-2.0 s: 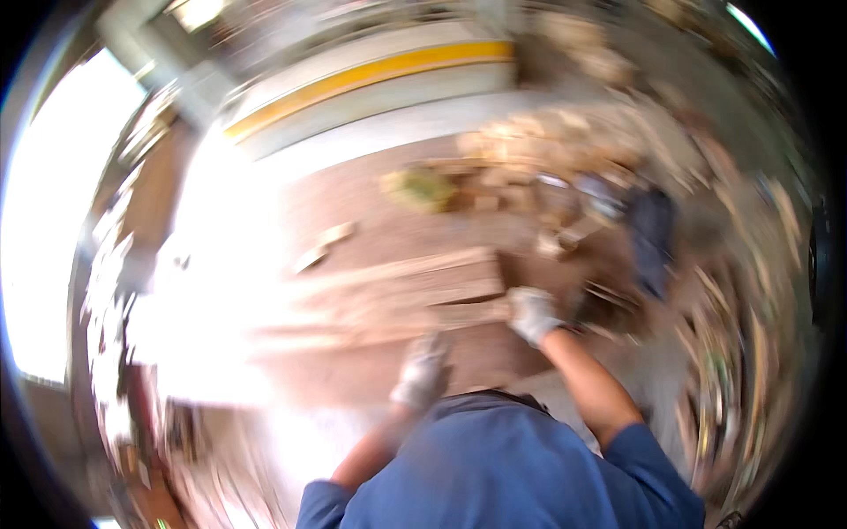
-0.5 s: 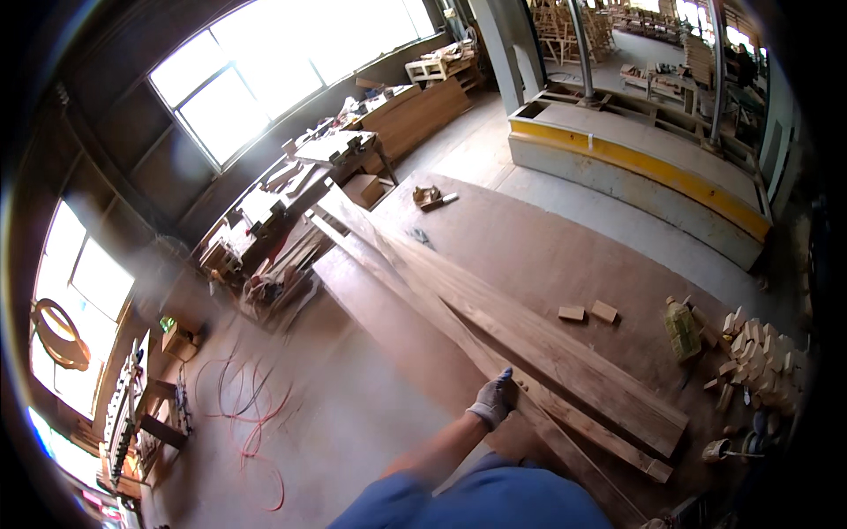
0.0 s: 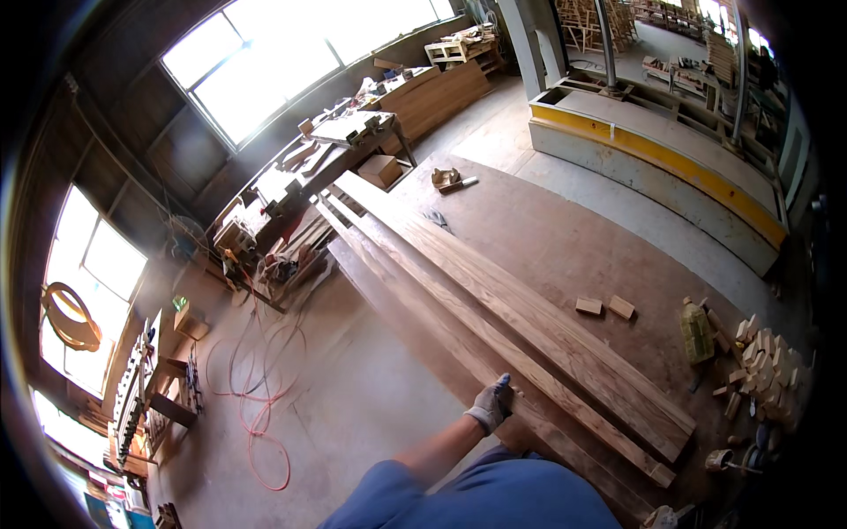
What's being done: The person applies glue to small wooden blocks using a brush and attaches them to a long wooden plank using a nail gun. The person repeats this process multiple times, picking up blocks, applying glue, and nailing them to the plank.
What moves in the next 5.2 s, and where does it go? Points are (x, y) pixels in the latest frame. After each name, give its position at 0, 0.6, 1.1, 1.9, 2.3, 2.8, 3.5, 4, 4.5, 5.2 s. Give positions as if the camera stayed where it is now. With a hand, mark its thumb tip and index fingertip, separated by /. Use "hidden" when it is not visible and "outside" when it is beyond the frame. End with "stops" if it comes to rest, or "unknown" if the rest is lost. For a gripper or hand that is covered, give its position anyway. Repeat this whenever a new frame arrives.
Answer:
long narrow wooden plank with end block: (450, 354) (461, 356) (487, 389) (468, 368) stops
long narrow wooden plank: (510, 287) (510, 287) (510, 287) (510, 287) (583, 333) (544, 292) (530, 326) (543, 373) (561, 378) (554, 339)
left hand: (505, 374)/(516, 381) (496, 371)/(498, 380) (481, 368)/(481, 378) (504, 374)/(489, 388) (549, 404)/(542, 408) (560, 405)/(553, 411) (544, 331)/(544, 343) (531, 341)/(528, 353) (546, 351)/(528, 364) (565, 359)/(561, 369)
right hand: (645, 501)/(654, 496) (646, 498)/(654, 495) (632, 510)/(657, 504) (674, 475)/(683, 468) (685, 424)/(690, 422) (673, 420)/(683, 402) (667, 527)/(686, 508) outside/(658, 517) (639, 514)/(658, 501) (644, 524)/(666, 505)

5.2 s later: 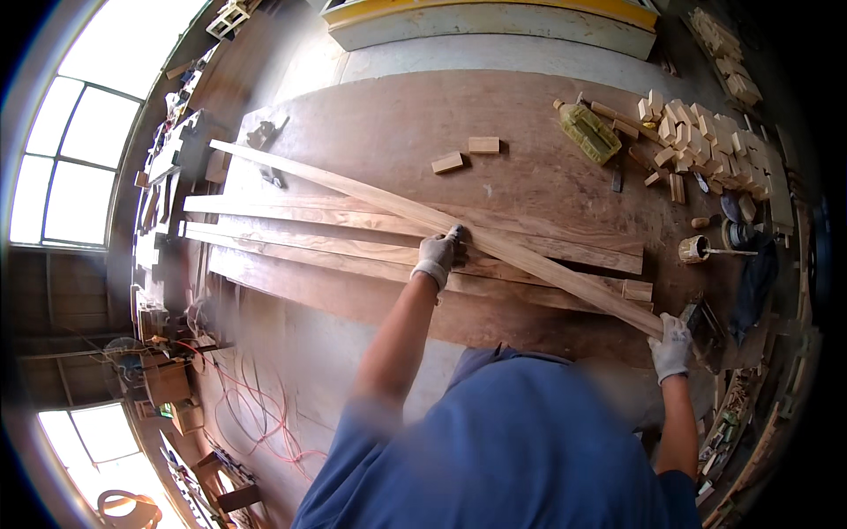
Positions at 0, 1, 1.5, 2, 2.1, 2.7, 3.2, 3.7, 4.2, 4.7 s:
long narrow wooden plank: (426, 217) (447, 200) (430, 199) (455, 219) (475, 227) (521, 252) stops
small wooden block: (447, 163) (447, 163) (447, 163) (447, 163) (447, 163) (447, 163) hidden hidden hidden (647, 313)
left hand: (459, 226)/(463, 237) (447, 206)/(456, 217) (475, 220)/(468, 222) (473, 234)/(478, 220) (467, 237)/(473, 219) (515, 213)/(502, 188) (542, 153)/(537, 140) (547, 141)/(542, 136) (557, 195)/(559, 193) (643, 301)/(653, 281)
right hand: (652, 343)/(664, 317) (645, 326)/(656, 303) (653, 329)/(666, 299) (643, 329)/(657, 303) (640, 329)/(656, 301) (608, 395)/(615, 390) (525, 453)/(516, 459) (520, 439)/(512, 444) (541, 437)/(533, 443) (602, 422)/(596, 425)

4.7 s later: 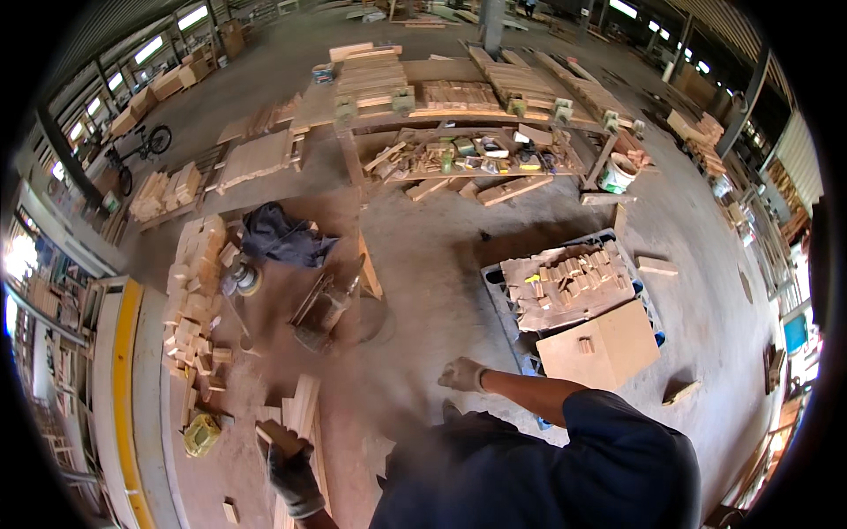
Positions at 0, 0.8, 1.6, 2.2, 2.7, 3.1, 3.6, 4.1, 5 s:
small wooden block: (279, 438) (258, 423) (245, 377) (251, 373) (248, 382) (256, 385) (258, 382) (256, 379) (252, 368)
left hand: (270, 445)/(263, 426) (254, 434)/(248, 416) (248, 379)/(248, 371) (259, 382)/(264, 375) (252, 389)/(260, 374) (261, 389)/(263, 379) (270, 381)/(265, 378) (251, 391)/(258, 374) (248, 380)/(258, 362)
right hand: (439, 383)/(448, 383) (282, 428)/(284, 415) (265, 365)/(277, 372) (272, 357)/(288, 364) (271, 345)/(283, 354) (249, 329)/(253, 327) (239, 310)/(246, 314) (247, 302)/(255, 309) (239, 299)/(244, 309)

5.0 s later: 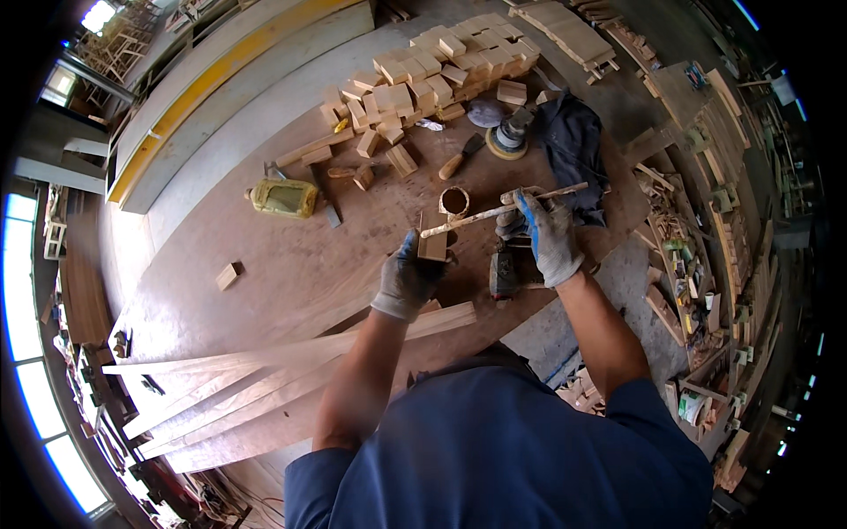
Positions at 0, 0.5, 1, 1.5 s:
wooden glue brush stick: (503, 209) (506, 211) (503, 250) (515, 221)
right hand: (521, 191)/(509, 199) (519, 202)/(505, 203) (512, 241)/(501, 244) (529, 209)/(514, 208)

